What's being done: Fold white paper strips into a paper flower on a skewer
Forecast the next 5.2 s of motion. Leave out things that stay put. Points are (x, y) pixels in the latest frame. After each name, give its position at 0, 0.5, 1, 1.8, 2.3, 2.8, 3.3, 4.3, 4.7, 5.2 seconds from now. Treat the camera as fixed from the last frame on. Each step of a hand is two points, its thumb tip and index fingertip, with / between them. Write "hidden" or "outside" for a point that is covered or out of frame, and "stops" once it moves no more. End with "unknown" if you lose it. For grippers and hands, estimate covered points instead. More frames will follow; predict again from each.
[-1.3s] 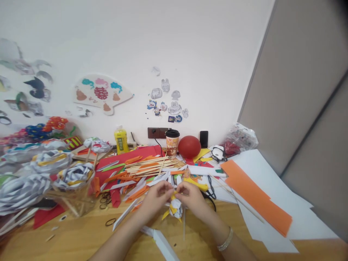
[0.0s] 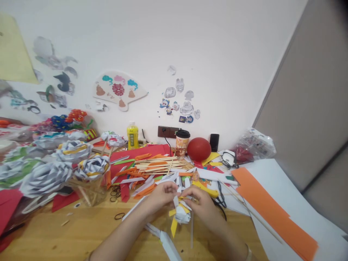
white and yellow paper flower: (182, 211) (181, 210) (179, 207) (177, 205) (176, 205) (176, 206) (176, 206) (178, 200) (178, 197) (180, 188)
left hand: (183, 195)/(179, 193) (184, 194)/(180, 192) (182, 192)/(178, 189) (180, 191)/(175, 190) (180, 190)/(175, 189) (180, 189)/(175, 189) (180, 190)/(176, 189) (179, 187)/(175, 185) (176, 183)/(177, 185) (176, 182)/(176, 177)
right hand: (185, 200)/(182, 199) (183, 199)/(181, 201) (182, 201)/(177, 198) (181, 203)/(175, 202) (181, 202)/(174, 198) (181, 203)/(173, 200) (181, 204)/(175, 203) (189, 197)/(182, 190) (186, 191)/(187, 191) (198, 184)/(194, 182)

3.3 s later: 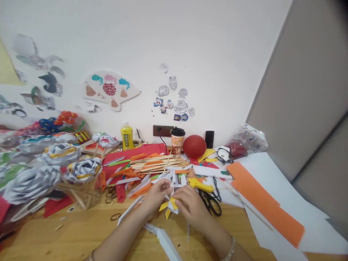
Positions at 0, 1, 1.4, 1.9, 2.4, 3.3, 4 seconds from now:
white and yellow paper flower: (172, 204) (174, 198) (174, 194) (176, 186) (171, 183) (168, 183) (165, 181)
yellow hot glue gun: (201, 185) (201, 185) (201, 185) (201, 185) (201, 185) (201, 185) (228, 164)
wide white paper strip: (211, 172) (211, 172) (211, 172) (211, 172) (209, 170) (218, 167) (220, 168)
left hand: (176, 188)/(172, 187) (174, 185)/(170, 183) (171, 181)/(173, 183) (171, 180)/(172, 176) (169, 177)/(170, 174) (169, 176)/(168, 173) (166, 174)/(164, 171)
right hand: (176, 201)/(171, 200) (184, 194)/(177, 188) (181, 189)/(182, 189) (193, 181)/(189, 179) (226, 181)/(226, 176) (229, 175)/(227, 170) (218, 170)/(216, 168)

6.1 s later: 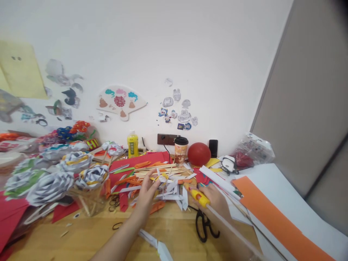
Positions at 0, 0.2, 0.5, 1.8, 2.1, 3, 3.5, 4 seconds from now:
white and yellow paper flower: (160, 181) (161, 182) (177, 193) (175, 194) (176, 195) (177, 197) (179, 199) (179, 199)
yellow hot glue gun: (198, 196) (203, 189) (210, 196) stops
left hand: (160, 178)/(156, 168) (163, 181)/(159, 169) (177, 200)/(172, 177) (178, 199)/(174, 180) (178, 199)/(173, 180) (179, 203)/(176, 182) (179, 207)/(180, 186) (179, 207)/(181, 187)
right hand: (195, 197)/(197, 197) (210, 192)/(206, 187) (197, 196)/(189, 180) (188, 208)/(178, 188) (187, 208)/(180, 191) (188, 205)/(183, 201) (189, 201)/(183, 200) (189, 200)/(184, 201)

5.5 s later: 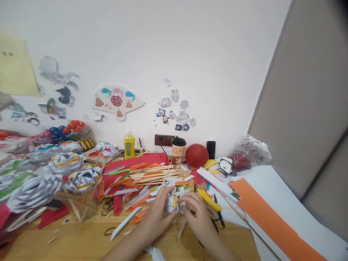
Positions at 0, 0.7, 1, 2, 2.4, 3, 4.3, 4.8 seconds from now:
right hand: (186, 207)/(178, 203) (184, 210)/(174, 207) (185, 208)/(175, 201) (184, 211)/(174, 208) (184, 210)/(175, 202) (184, 211)/(175, 204) (185, 210)/(175, 203) (186, 211)/(176, 196)

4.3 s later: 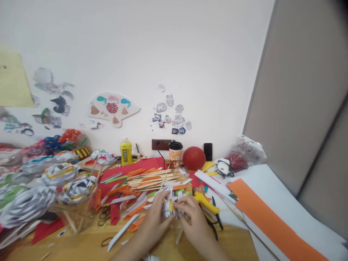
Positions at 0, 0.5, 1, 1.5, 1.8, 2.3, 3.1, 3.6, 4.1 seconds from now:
white and yellow paper flower: (170, 207) (171, 207) (170, 209) (170, 208) (171, 209) (169, 214) (169, 214) (167, 215) (165, 215)
left hand: (170, 213)/(170, 194) (170, 212)/(170, 193) (169, 217)/(171, 194) (170, 215)/(169, 193) (168, 216)/(169, 193) (168, 220)/(173, 194) stops
right hand: (183, 215)/(173, 209) (184, 216)/(173, 201) (185, 219)/(171, 200) (184, 219)/(170, 201) (184, 219)/(173, 199) (185, 228)/(172, 200) (179, 230)/(170, 201) (177, 235)/(170, 202) (174, 236)/(169, 203)

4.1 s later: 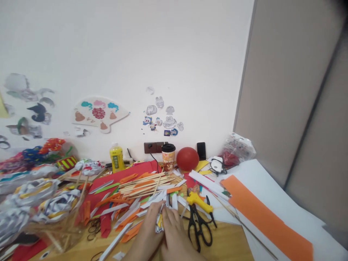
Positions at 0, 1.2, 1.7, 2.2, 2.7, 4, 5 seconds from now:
white and yellow paper flower: (159, 221) (158, 219) (158, 216) (160, 216) (166, 225) (165, 214) (170, 213)
left hand: (162, 225)/(166, 204) (158, 224)/(164, 203) (158, 221)/(162, 200) (158, 222)/(162, 200) (166, 233)/(167, 205) (160, 216)/(166, 213) (164, 211)/(164, 207)
right hand: (169, 243)/(163, 208) (173, 242)/(158, 211) (172, 243)/(160, 209) (175, 236)/(160, 214) (170, 217)/(166, 211) (172, 218)/(166, 213) (177, 206)/(178, 207)

